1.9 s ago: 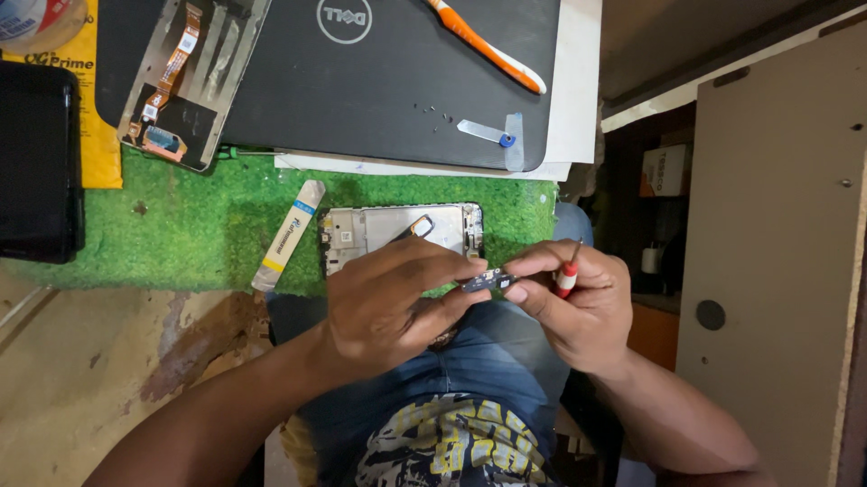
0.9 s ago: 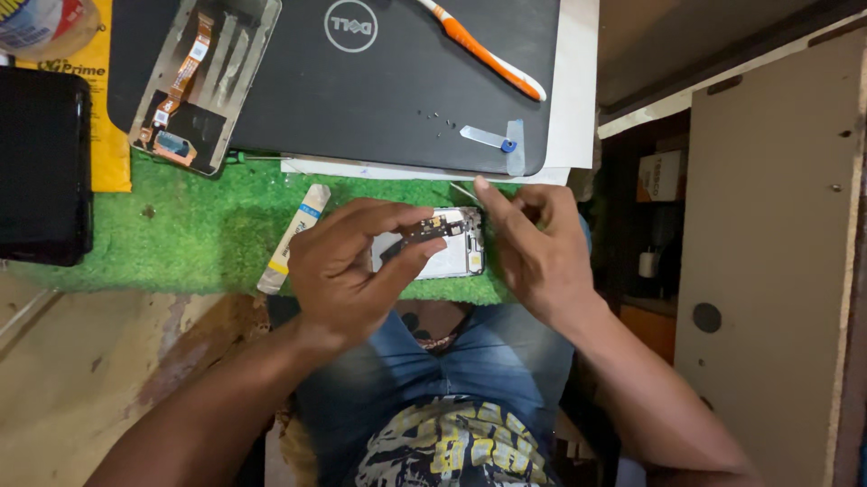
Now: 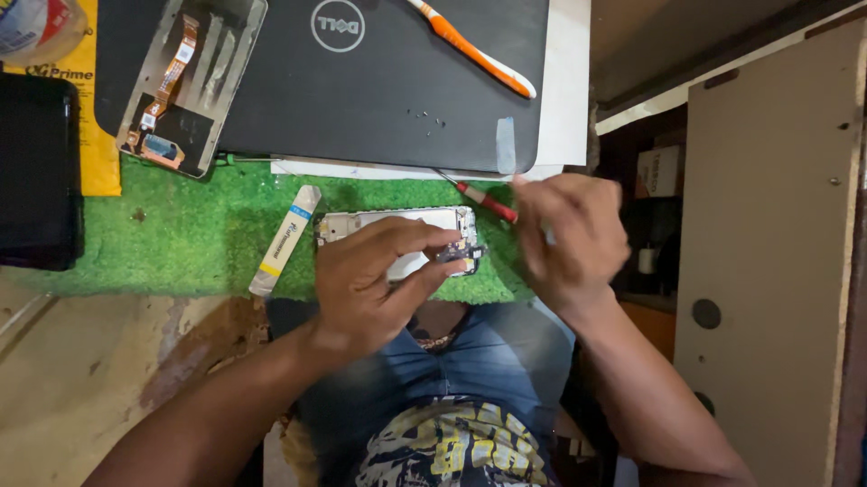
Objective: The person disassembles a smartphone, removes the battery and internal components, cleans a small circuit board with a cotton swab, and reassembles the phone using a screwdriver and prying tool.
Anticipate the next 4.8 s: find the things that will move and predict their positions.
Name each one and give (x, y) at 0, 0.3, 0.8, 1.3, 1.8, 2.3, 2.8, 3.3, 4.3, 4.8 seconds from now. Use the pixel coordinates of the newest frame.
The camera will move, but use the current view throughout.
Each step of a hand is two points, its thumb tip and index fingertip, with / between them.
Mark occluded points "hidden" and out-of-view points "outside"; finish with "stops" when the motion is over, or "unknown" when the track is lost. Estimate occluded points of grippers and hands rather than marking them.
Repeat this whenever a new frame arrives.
small dark circuit board: (459, 253) (464, 267) (469, 281) (471, 283) (473, 288) (477, 290) stops
small metal blade with blue end: (496, 229) (502, 265) (489, 287) stops
left hand: (457, 263)/(447, 233) (465, 284)/(461, 247) (465, 297)/(466, 266) (463, 302)/(474, 268) (461, 286)/(488, 264) (462, 283)/(489, 268) (464, 284)/(489, 268) stops
right hand: (524, 191)/(521, 179) (522, 270)/(528, 259) (498, 297)/(500, 285) (502, 316)/(504, 296) (512, 318)/(505, 296) (507, 310)/(503, 296) (507, 307)/(503, 292) (508, 303)/(504, 293) (510, 297)/(507, 291) (512, 295)/(505, 292)

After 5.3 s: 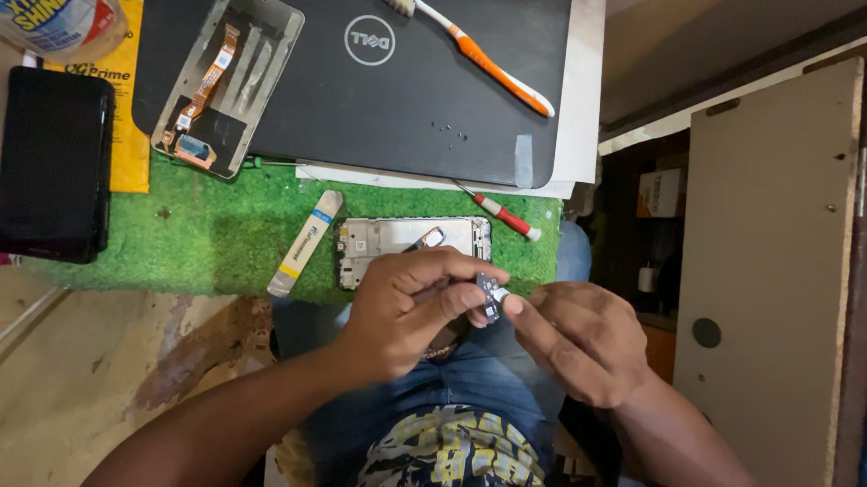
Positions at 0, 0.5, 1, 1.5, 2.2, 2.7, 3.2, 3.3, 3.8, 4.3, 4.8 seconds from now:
small metal blade with blue end: (503, 295) (501, 300) (500, 300) (501, 299) (502, 301) (502, 306) (533, 288) (517, 288) (512, 300) (509, 302) (510, 309)
left hand: (476, 290)/(500, 279) (476, 291)/(500, 280) (475, 291)/(499, 280) (479, 295)/(502, 285) (479, 293)/(502, 284) (472, 285)/(496, 274) (482, 296)/(502, 284) (485, 298)/(500, 283) (493, 307)/(506, 289) (492, 306)/(503, 285) (486, 309)/(501, 293)
right hand: (518, 304)/(514, 300) (517, 306)/(515, 303) (519, 309)/(514, 304) (520, 308)/(515, 303) (521, 315)/(517, 303) (530, 311)/(516, 306) (538, 290)/(549, 265) (535, 286)/(536, 276) (524, 297)/(531, 293) (521, 310)/(523, 303) (521, 321)/(524, 312)

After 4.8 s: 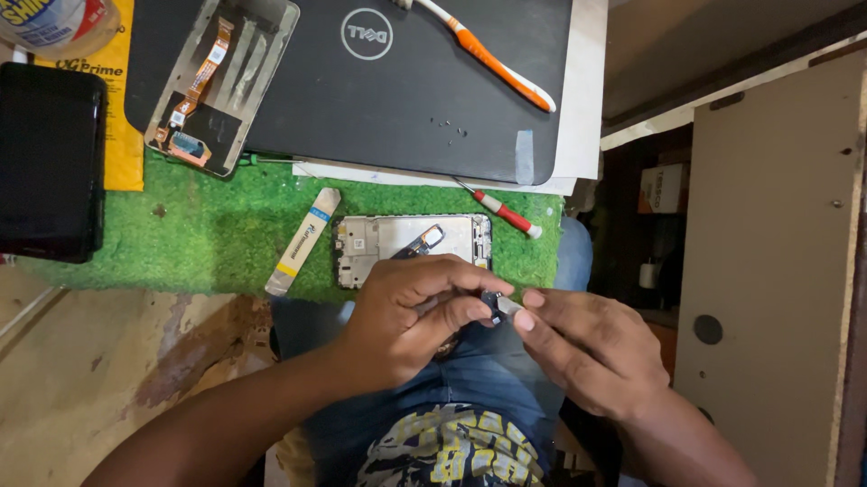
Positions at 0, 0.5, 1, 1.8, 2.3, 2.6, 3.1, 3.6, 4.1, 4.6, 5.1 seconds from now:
small dark circuit board: (492, 306) (493, 307) (494, 304) (493, 300) (489, 296) (489, 295) (493, 304) (489, 286) (494, 291) (491, 297) (485, 293)
small metal blade with blue end: (511, 307) (514, 306) (510, 304) (512, 307) (514, 310) (506, 312) (510, 314) (541, 274) (513, 292) (533, 298) (512, 290)
left hand: (486, 307)/(501, 291) (487, 306)/(504, 290) (487, 306)/(501, 289) (481, 300)/(500, 287) (479, 294)/(498, 280) (481, 297)/(497, 282) (484, 304)/(500, 287) (472, 288)/(489, 269) (476, 297)/(490, 286) (489, 320)/(500, 288) (486, 312)/(492, 274)
right hand: (522, 319)/(524, 311) (519, 314)/(526, 309) (525, 314)/(526, 306) (528, 309)/(536, 309) (529, 320)/(535, 311) (514, 318)/(520, 315) (525, 317)/(530, 311) (560, 290)/(558, 279) (511, 295)/(525, 283) (512, 304)/(527, 302) (536, 298)/(542, 285)

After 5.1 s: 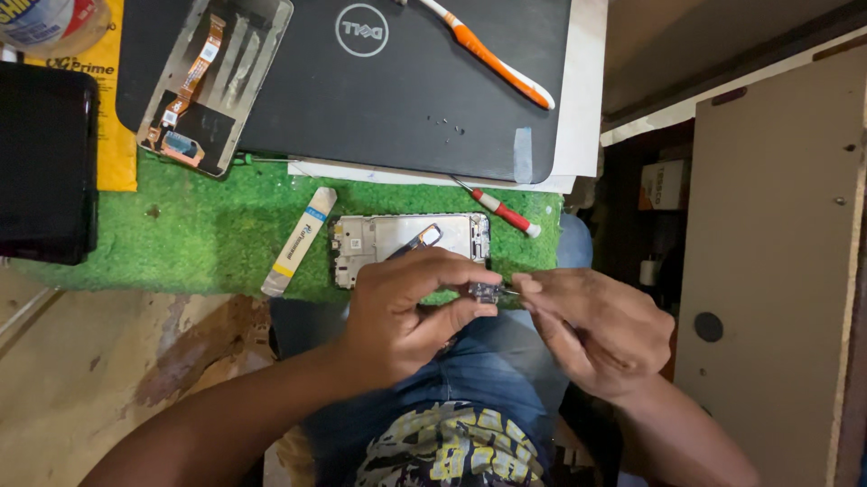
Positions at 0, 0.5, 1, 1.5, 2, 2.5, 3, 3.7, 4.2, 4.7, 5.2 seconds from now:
small metal blade with blue end: (511, 289) (505, 298) (509, 300) (507, 300) (501, 302) (503, 319) (522, 311) (519, 311) stops
left hand: (485, 311)/(490, 273) (484, 309)/(493, 276) (485, 309)/(493, 276) (489, 312)/(498, 279) (489, 314)/(497, 279) (482, 316)/(491, 285) (481, 312)/(491, 285) (465, 310)/(475, 294) (468, 311)/(478, 295) stops
right hand: (535, 297)/(541, 284) (521, 308)/(531, 302) (523, 311)/(535, 304) (523, 312)/(531, 299) (513, 320)/(520, 307) (511, 327)/(519, 319) (549, 315)/(549, 306) (550, 277)/(557, 264) (529, 317)/(544, 312) (533, 314)/(535, 302) (526, 319)/(540, 309)

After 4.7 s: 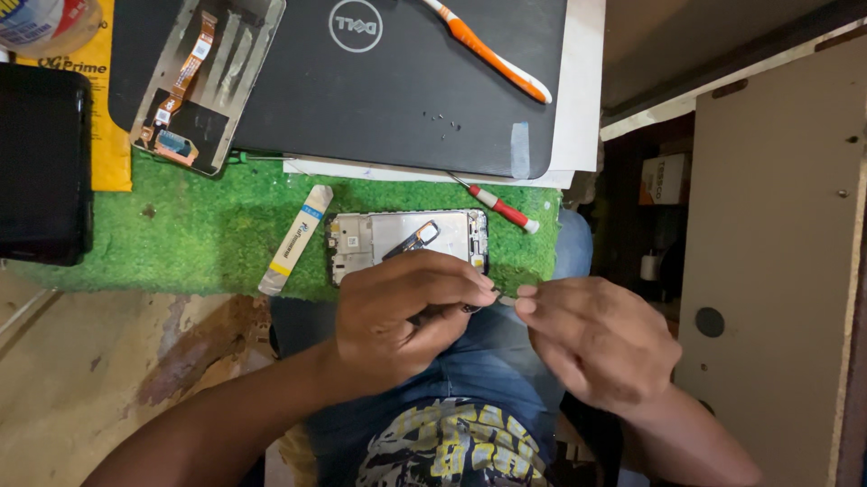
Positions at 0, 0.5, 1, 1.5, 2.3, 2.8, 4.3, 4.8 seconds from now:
small dark circuit board: (484, 302) (481, 301) (481, 301) (488, 296) (395, 217) (470, 250) (511, 242) (502, 228)
small metal blade with blue end: (509, 302) (512, 305) (510, 309) (522, 314) (447, 244) hidden (462, 251) (462, 251)
left hand: (466, 302)/(481, 292) (466, 304)/(479, 293) (466, 306)/(478, 295) (459, 304)/(470, 292) (383, 229)/(372, 207) (466, 269)/(471, 236) (493, 383)/(494, 322) unknown
right hand: (531, 310)/(533, 298) (524, 315)/(539, 306) (523, 318)/(531, 308) (538, 328)/(548, 325) (462, 266)/(460, 245) (504, 270)/(507, 236) (524, 252)/(533, 237) (514, 243)/(524, 228)

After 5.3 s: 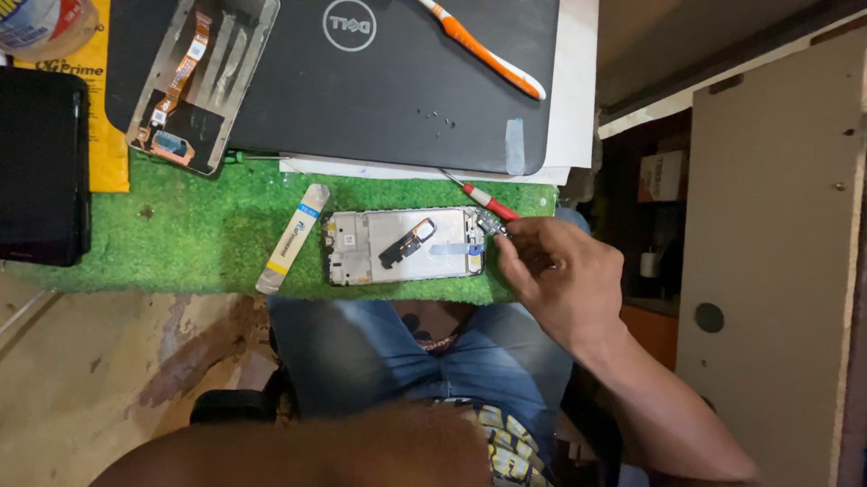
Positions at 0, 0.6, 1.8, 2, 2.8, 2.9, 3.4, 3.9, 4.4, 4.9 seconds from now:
small dark circuit board: (490, 225) (499, 223) (473, 232) stops
left hand: outside (463, 266)/(460, 248) (461, 258)/(460, 229) (462, 260)/(457, 227) (459, 261)/(458, 228) (459, 261)/(458, 228) (458, 260)/(458, 230) (458, 262)/(458, 230) (453, 262)/(463, 230) (440, 265)/(464, 230)
right hand: (498, 244)/(513, 228) (504, 245)/(520, 231) (486, 260)/(509, 244) (495, 263)/(499, 237) (509, 268)/(484, 236) (507, 266)/(483, 237) (511, 268)/(482, 236) (503, 269)/(481, 242) (500, 265)/(481, 237) (521, 262)/(501, 228)

